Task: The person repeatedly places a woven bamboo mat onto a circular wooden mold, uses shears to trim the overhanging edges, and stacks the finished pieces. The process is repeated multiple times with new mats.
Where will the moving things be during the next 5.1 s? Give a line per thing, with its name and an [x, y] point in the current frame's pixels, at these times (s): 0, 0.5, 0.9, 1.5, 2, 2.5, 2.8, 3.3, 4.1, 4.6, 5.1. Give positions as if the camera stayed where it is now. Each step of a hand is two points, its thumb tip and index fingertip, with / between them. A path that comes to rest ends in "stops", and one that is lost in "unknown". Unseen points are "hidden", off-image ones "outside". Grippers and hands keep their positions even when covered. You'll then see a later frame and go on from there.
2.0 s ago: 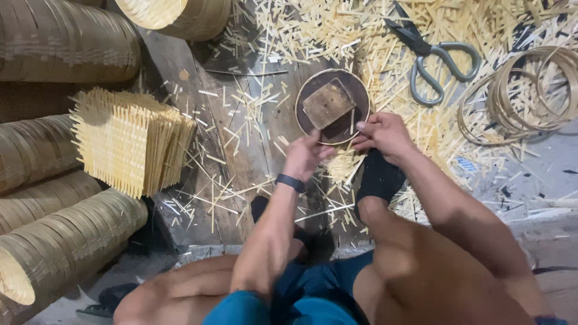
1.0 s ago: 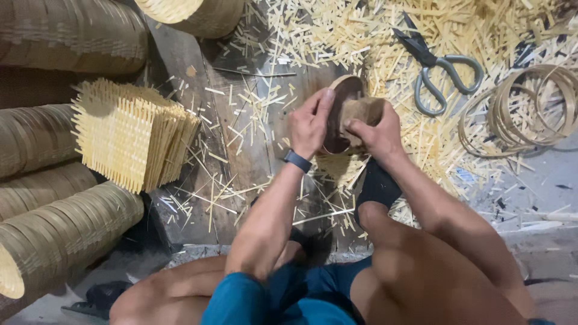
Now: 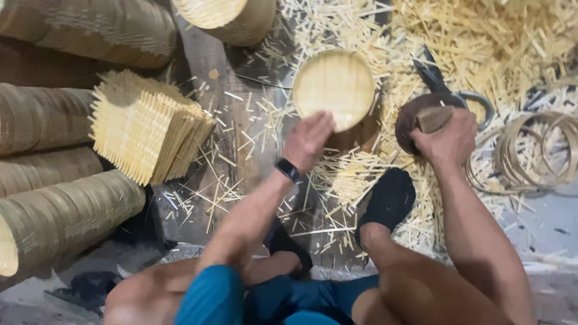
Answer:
round dark wooden mold with block handle: [429, 123] [423, 122] [422, 121] [329, 131] [314, 120] [314, 120] [314, 120] [314, 120] hidden hidden hidden
round woven bamboo tray: [334, 90] outside outside outside outside outside outside hidden hidden outside outside
woven bamboo mat: [132, 129] [132, 129] [132, 129] [132, 129] [132, 129] [132, 129] [132, 129] [129, 107] [331, 125] [336, 124] [340, 132]
left hand: [317, 130]/[331, 118] [224, 25]/[232, 11] [251, 40]/[239, 16] [267, 95]/[257, 85] outside outside outside [165, 130]/[148, 123] [323, 160]/[319, 149] [300, 134]/[295, 129] [274, 130]/[257, 120]
right hand: [416, 131]/[450, 113] [413, 130]/[448, 112] [416, 124]/[448, 106] [357, 115]/[365, 99] outside outside outside [397, 141]/[405, 128] [370, 131]/[377, 126] [368, 136]/[372, 128] [563, 159]/outside

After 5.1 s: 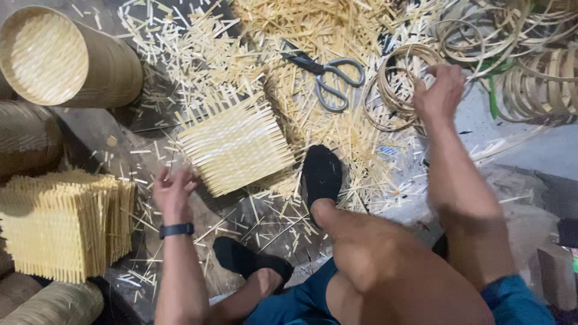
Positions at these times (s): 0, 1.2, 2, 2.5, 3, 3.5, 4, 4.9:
woven bamboo mat: [235, 143] [235, 143] [235, 143] [235, 143] [235, 143] [235, 143] [235, 143] [248, 147]
thin bamboo ring: hidden [235, 205] [212, 159] [239, 146] [243, 141] [243, 139] [245, 146] [251, 145]
left hand: [186, 169]/[168, 167] [153, 181]/[195, 183] [155, 151]/[168, 161] [210, 158]/[205, 155] [213, 155]/[206, 153] [211, 152]/[207, 150] [221, 126]/[214, 120] [220, 116]/[220, 114]
right hand: [416, 85]/[427, 74] [186, 198]/[198, 163] [241, 135]/[247, 137] [266, 129]/[269, 121] [270, 125]/[275, 119] [271, 124]/[275, 120] [261, 164]/[268, 174] [257, 171]/[262, 180]

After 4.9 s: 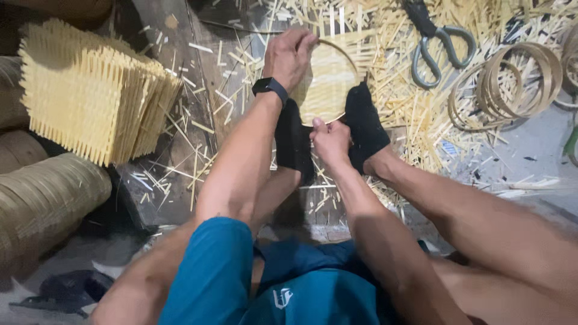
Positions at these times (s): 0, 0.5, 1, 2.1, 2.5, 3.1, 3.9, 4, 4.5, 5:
round dark wooden mold with block handle: hidden hidden hidden hidden [312, 109] [320, 83] [326, 89] [326, 90] [325, 86] [323, 86]
woven bamboo mat: [325, 83] [320, 87] [312, 86] [361, 75] [318, 110] [322, 79] [328, 85] [329, 85] [328, 82] [324, 83]
thin bamboo ring: [323, 83] [320, 86] [311, 88] [354, 70] [312, 109] [319, 83] [325, 89] [325, 90] [326, 86] [321, 86]
large metal shears with gray handles: [433, 34] [433, 34] [433, 34] [433, 34] [439, 47] [422, 88] [381, 76] [386, 75] [389, 72] [380, 70]
left hand: [309, 33]/[308, 32] [314, 38]/[313, 38] [309, 44]/[295, 30] [344, 73]/[345, 67] [290, 138]/[294, 124] [328, 108]/[316, 75] [328, 116]/[329, 79] [327, 117]/[330, 81] [336, 109]/[315, 73] [339, 108]/[326, 65]
right hand: [315, 115]/[314, 127] [330, 40]/[336, 40] [323, 23]/[321, 26] [510, 82]/[522, 82] [436, 87]/[460, 64] [405, 108]/[423, 103] [391, 88]/[409, 80] [397, 86]/[412, 78] [391, 91]/[412, 81] [388, 86]/[407, 74]

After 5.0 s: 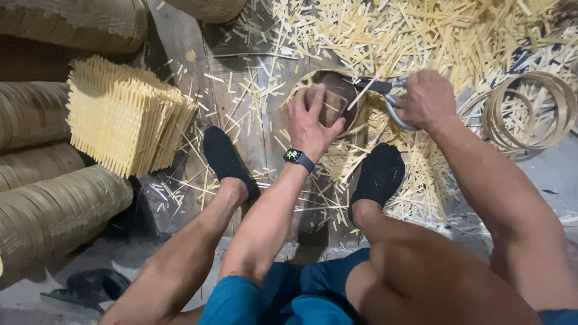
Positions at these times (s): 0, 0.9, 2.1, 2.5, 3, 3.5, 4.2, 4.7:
round dark wooden mold with block handle: [328, 103] [330, 104] [338, 102] [337, 108] [333, 111] [348, 117] [344, 114] [344, 110]
woven bamboo mat: [327, 101] [329, 102] [336, 102] [336, 106] [334, 111] [348, 116] [346, 114] [345, 110]
thin bamboo ring: [326, 103] [328, 104] [335, 102] [336, 106] [334, 111] [348, 116] [346, 114] [345, 110]
large metal shears with gray handles: [385, 88] [379, 88] [383, 82] [389, 83] [440, 62] [430, 55] stops
left hand: [342, 124]/[327, 85] [339, 124]/[316, 86] [345, 129]/[333, 81] [332, 140]/[351, 91] [319, 85]/[309, 70] [331, 90]/[327, 84] [315, 119]/[308, 121] [326, 128]/[330, 133]
right hand: [394, 103]/[415, 91] [393, 101]/[413, 88] [394, 97]/[418, 89] [396, 96]/[425, 92] [426, 95]/[459, 74] [371, 99]/[376, 97] [373, 123]/[375, 127] [366, 124]/[367, 128]

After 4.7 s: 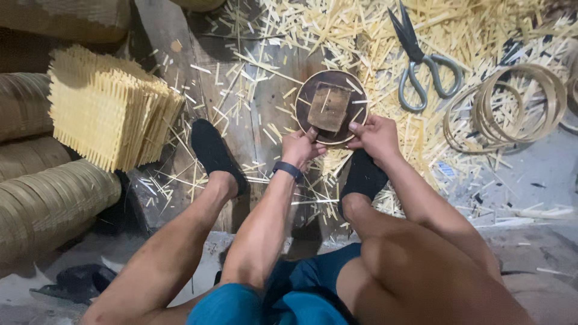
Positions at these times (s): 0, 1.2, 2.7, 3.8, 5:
round dark wooden mold with block handle: [331, 107] [412, 82] [401, 79] [317, 97] hidden
woven bamboo mat: [331, 107] [300, 90] outside stops
thin bamboo ring: [331, 107] [300, 90] outside stops
woven bamboo mat: [90, 108] [90, 108] [90, 108] [130, 95] [311, 107]
woven bamboo mat: hidden hidden hidden [93, 110] [151, 113]
left hand: [314, 127]/[317, 131] [310, 132]/[315, 114] [259, 55]/[244, 46] [165, 129]/[158, 128] [308, 149]/[308, 132]
right hand: [352, 122]/[354, 126] [401, 90]/[441, 59] [399, 81]/[415, 61] [356, 118]/[354, 119] [358, 93]/[356, 101]

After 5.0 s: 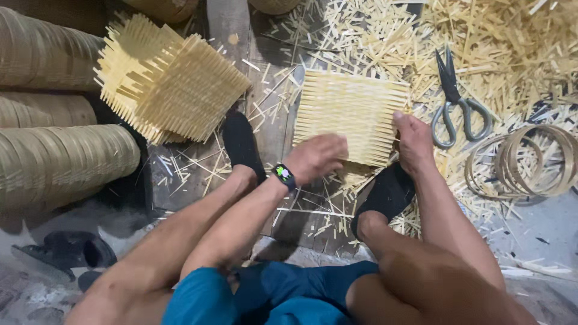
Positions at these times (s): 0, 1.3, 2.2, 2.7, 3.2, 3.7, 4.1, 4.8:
thin bamboo ring: hidden [553, 173] outside [438, 225] [379, 142] [357, 119] [352, 119] [357, 116]
left hand: [337, 156]/[341, 140] [292, 88]/[273, 70] [424, 114]/[423, 95] [408, 90]/[406, 147] [329, 84]/[336, 100] [316, 84]/[319, 92] [315, 114]/[312, 105] [321, 112]/[316, 105]
right hand: [393, 115]/[388, 122] [547, 181]/[549, 179] outside [400, 157]/[412, 152] [450, 98]/[427, 119] [402, 118]/[403, 117] [390, 119]/[396, 112] [396, 115]/[400, 113]

